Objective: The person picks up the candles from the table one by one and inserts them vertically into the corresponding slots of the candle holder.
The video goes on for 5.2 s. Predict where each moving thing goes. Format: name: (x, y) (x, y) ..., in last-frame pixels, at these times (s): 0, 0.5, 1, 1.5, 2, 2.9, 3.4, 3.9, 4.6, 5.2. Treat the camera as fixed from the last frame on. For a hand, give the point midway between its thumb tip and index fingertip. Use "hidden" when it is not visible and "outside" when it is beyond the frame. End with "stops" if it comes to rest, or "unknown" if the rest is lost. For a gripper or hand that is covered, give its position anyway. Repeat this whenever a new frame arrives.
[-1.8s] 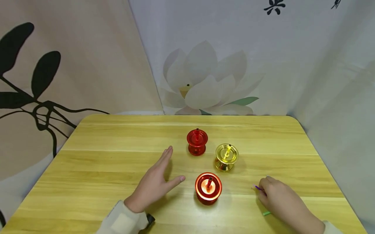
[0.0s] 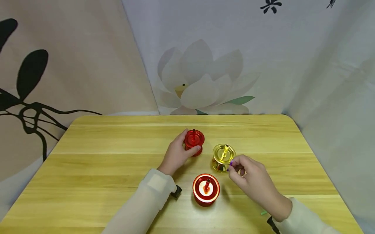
purple candle: (230, 165) (223, 157) (213, 146) (207, 138) (201, 127) (196, 125) (193, 130) stops
left hand: (190, 137) (190, 137) (190, 137) (190, 137) (190, 137) (190, 138) (190, 138) (187, 137) (177, 144) (191, 156)
right hand: (228, 168) (222, 159) (210, 147) (204, 140) (197, 130) (192, 127) (193, 130) (205, 138) (231, 149) (248, 170)

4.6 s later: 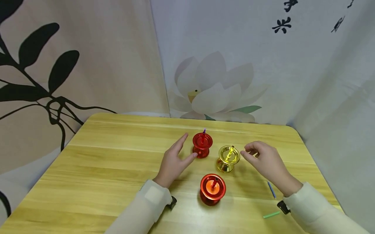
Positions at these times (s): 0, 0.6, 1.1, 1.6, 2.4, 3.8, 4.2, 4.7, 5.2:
blue candle: (272, 190) (272, 190) (273, 191) (266, 181) (257, 171) (240, 142) (238, 143) (236, 145) (236, 145)
left hand: (189, 143) (202, 155) (210, 157) (215, 157) (222, 155) (224, 154) (224, 155) (223, 154) (218, 156)
right hand: (239, 152) (253, 174) (267, 187) (265, 184) (252, 171) (237, 143) (235, 144) (232, 147) (236, 153)

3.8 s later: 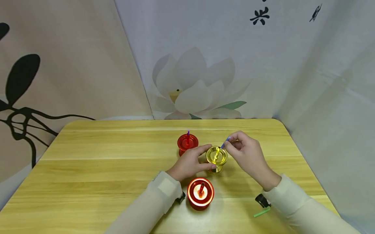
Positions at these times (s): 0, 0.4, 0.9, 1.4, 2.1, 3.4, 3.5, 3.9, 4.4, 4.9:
green candle: (262, 213) (262, 213) (262, 213) (262, 213) (262, 213) (261, 216) (258, 212) (250, 198) (236, 189) (220, 184)
left hand: (211, 155) (211, 156) (210, 155) (205, 158) (194, 164) (199, 187) stops
right hand: (223, 144) (221, 145) (218, 148) (222, 153) (235, 183) (261, 215) (259, 213) (242, 202) (228, 193) (213, 187)

